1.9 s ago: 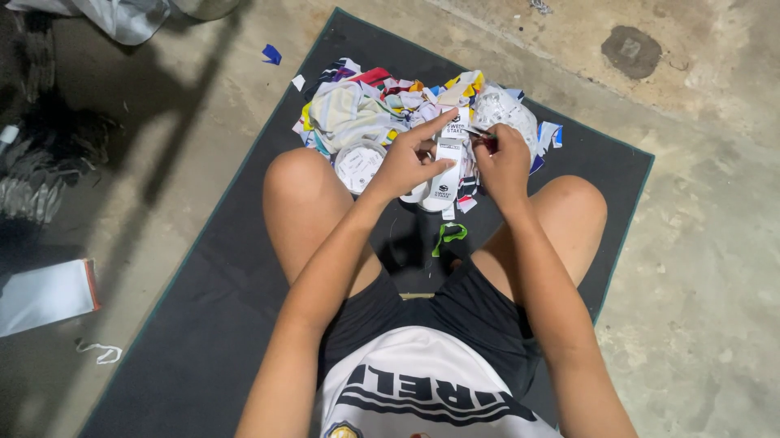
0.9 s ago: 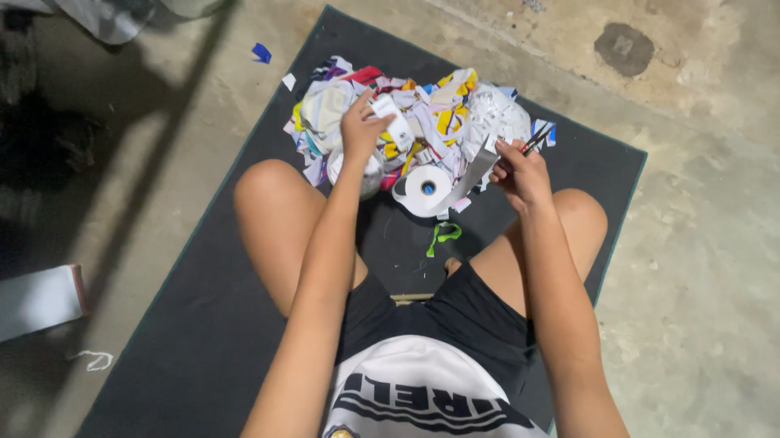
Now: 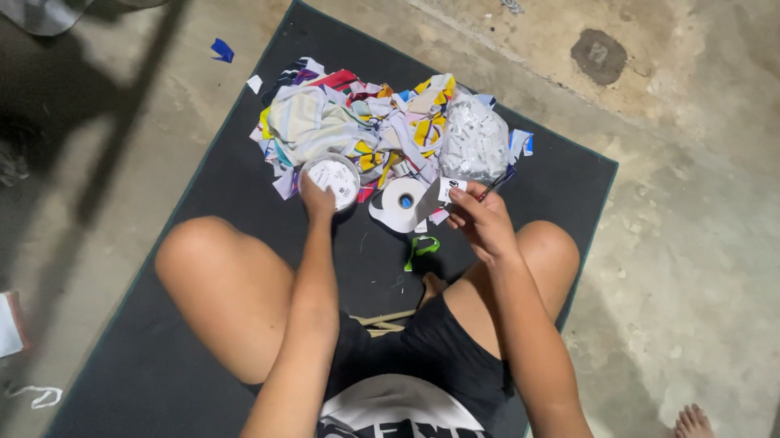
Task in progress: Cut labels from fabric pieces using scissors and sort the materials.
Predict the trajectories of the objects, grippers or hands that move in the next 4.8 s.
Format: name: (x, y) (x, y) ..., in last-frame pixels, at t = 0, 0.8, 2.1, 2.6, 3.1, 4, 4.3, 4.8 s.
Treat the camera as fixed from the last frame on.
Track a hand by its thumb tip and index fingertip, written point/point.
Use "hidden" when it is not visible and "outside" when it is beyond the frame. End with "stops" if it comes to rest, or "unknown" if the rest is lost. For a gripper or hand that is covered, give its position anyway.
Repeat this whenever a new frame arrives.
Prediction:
thread snips: (494, 186) (506, 191) (453, 196) (446, 201) (482, 158) (467, 183) (460, 187) (457, 188)
white label ribbon on roll: (439, 195) (442, 199) (419, 182) (416, 184) (417, 183) (432, 206) stops
left hand: (327, 186)/(302, 170) (397, 168)/(387, 153) (420, 170)/(424, 144) (412, 173)/(419, 151) (417, 179)/(421, 147) (434, 206)/(442, 162) stops
right hand: (451, 191)/(452, 193) (462, 192)/(463, 198) (423, 206)/(428, 202) (421, 217)/(428, 212) (473, 167)/(478, 167) (457, 173)/(474, 191) (456, 176)/(466, 193) (454, 181)/(463, 192)

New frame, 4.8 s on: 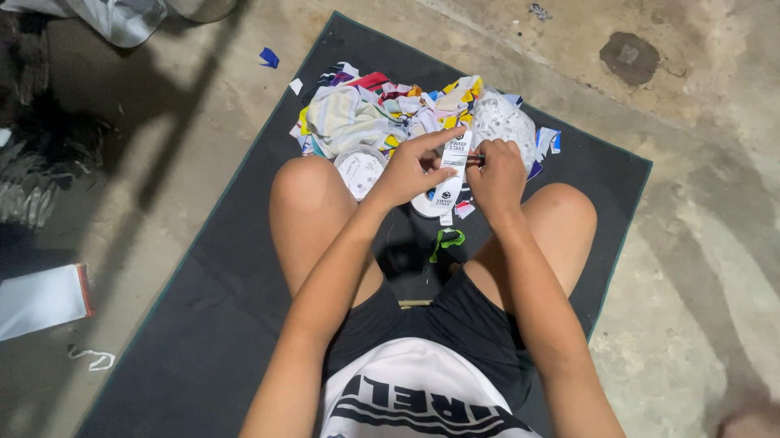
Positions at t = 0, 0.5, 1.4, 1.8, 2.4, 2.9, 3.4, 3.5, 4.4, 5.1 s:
thread snips: (474, 159) (473, 159) (473, 159) (472, 159) (471, 156) (470, 157) (469, 156) (469, 157) (508, 139) (530, 139)
white label ribbon on roll: (451, 169) (452, 169) (452, 170) (451, 169) (452, 170) (452, 170) (452, 170) (452, 171) (453, 169) (469, 160)
left hand: (451, 172)/(461, 131) (450, 172)/(461, 131) (450, 172)/(461, 129) (452, 172)/(463, 127) (450, 173)/(460, 130) (450, 173)/(460, 132) (450, 173)/(460, 131) (450, 174)/(460, 132) (451, 172)/(462, 128) (432, 166)/(435, 130)
right hand: (471, 153)/(480, 163) (472, 154)/(479, 166) (474, 151)/(479, 165) (472, 153)/(479, 166) (472, 151)/(478, 166) (472, 156)/(478, 165) (474, 156)/(476, 165) (473, 157)/(476, 166) (482, 136)/(480, 146) (493, 136)/(497, 146)

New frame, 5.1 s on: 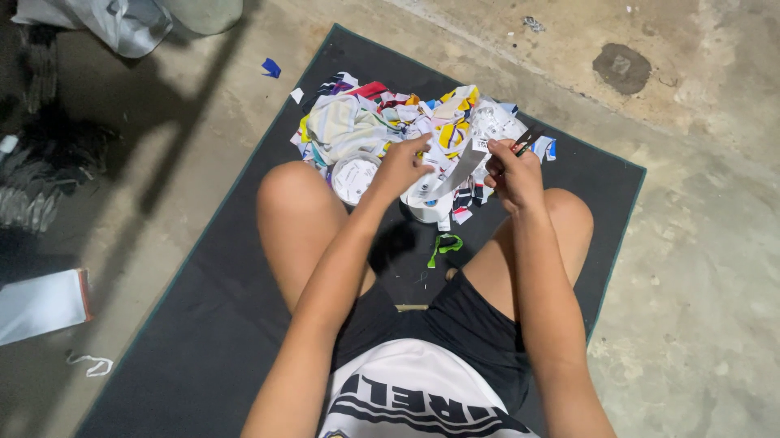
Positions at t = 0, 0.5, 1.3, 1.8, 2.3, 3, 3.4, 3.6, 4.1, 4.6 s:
thread snips: (523, 144) (529, 146) (502, 165) (494, 158) (472, 180) (467, 219) (476, 222) (473, 218) (473, 170) (512, 186)
white label ribbon on roll: (464, 164) (461, 169) (434, 166) (426, 169) (431, 196) (396, 240) (392, 209) (397, 206) (439, 166) (484, 169)
cut white label: (423, 174) (355, 198) (347, 183) hidden hidden hidden hidden hidden hidden hidden
left hand: (429, 172)/(432, 136) (347, 186)/(345, 182) (376, 196)/(364, 196) (394, 203)/(390, 200) (401, 177)/(422, 193) (381, 220)/(377, 218) (378, 216)/(362, 217) (393, 206)/(388, 204) (435, 139)/(430, 119) (476, 149)/(468, 113)
right hand: (488, 142)/(492, 151) (491, 146)/(495, 157) (463, 165)/(465, 173) (456, 161)/(457, 171) (439, 189)/(444, 196) (462, 229)/(472, 214) (474, 232)/(481, 217) (473, 229)/(480, 214) (457, 176)/(465, 164) (486, 180)/(488, 184)

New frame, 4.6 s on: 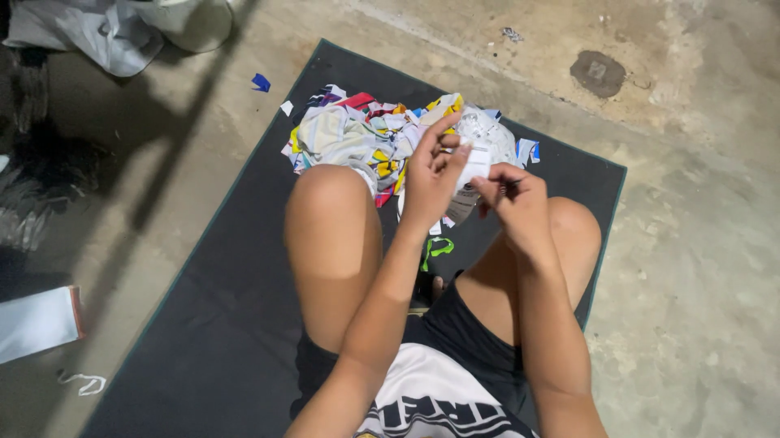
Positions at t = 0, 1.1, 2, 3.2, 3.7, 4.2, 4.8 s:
thread snips: (500, 184) (527, 139) (510, 140) (497, 148) (480, 151) (463, 157) (443, 200)
white label ribbon on roll: (472, 168) (462, 171) (452, 209) (446, 198) (428, 213) (419, 209) (419, 208)
left hand: (464, 149)/(454, 116) (438, 204)/(437, 151) (440, 221)/(456, 183) (427, 231)/(444, 207) (430, 214)/(440, 191) (419, 197)/(425, 177) (419, 196)/(426, 170)
right hand: (475, 179)/(477, 183) (493, 133)/(497, 145) (479, 145)/(485, 152) (471, 154)/(475, 159) (460, 160)/(464, 161) (456, 168)/(457, 170) (438, 211)/(442, 205)

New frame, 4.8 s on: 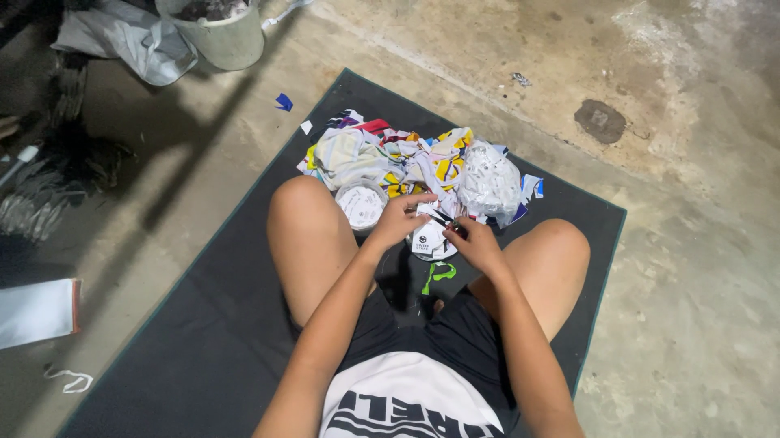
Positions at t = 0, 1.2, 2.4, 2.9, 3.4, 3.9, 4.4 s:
thread snips: (450, 224) (462, 214) (467, 218) (456, 221) stops
right hand: (445, 234)/(448, 229) (458, 222)/(460, 218) (469, 226)/(478, 228) (455, 228)/(466, 228) stops

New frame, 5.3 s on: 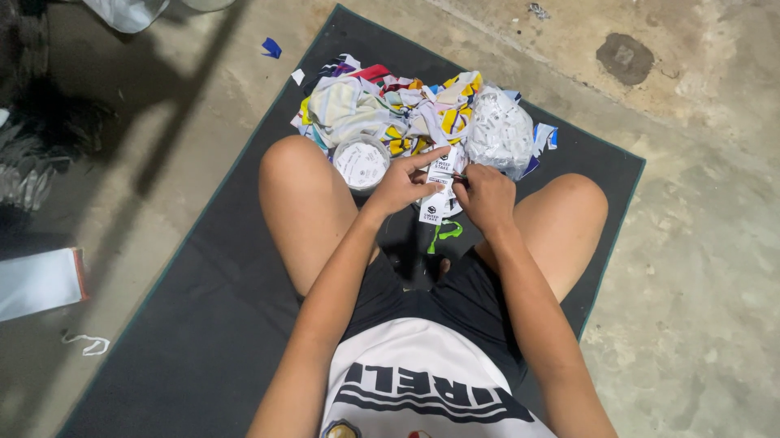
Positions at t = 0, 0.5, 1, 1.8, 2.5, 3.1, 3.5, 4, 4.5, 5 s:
thread snips: (456, 176) (455, 177) (454, 177) (454, 176) (453, 177) (478, 162) (480, 161) (499, 168) (500, 174) (500, 175)
white label ribbon on roll: (438, 184) (438, 184) (439, 184) (438, 184) (438, 185) (444, 172) (453, 175) (455, 186) stops
cut white label: hidden hidden hidden hidden hidden (435, 204) (436, 210) (407, 181) (363, 182) (356, 171)
left hand: (437, 187)/(443, 150) (438, 187)/(442, 149) (438, 186)/(443, 150) (437, 187)/(443, 151) (441, 188)/(446, 149) (440, 192)/(448, 152) (443, 197)/(454, 160) (409, 170)/(401, 149) (353, 170)/(348, 168) (346, 156)/(337, 169)
right hand: (454, 180)/(470, 186) (453, 182)/(469, 186) (453, 179)/(470, 185) (454, 178)/(470, 185) (453, 178)/(468, 186) (458, 167)/(465, 177) (456, 170)/(469, 177) (479, 173)/(491, 183) (479, 179)/(490, 188) (480, 179)/(492, 188)

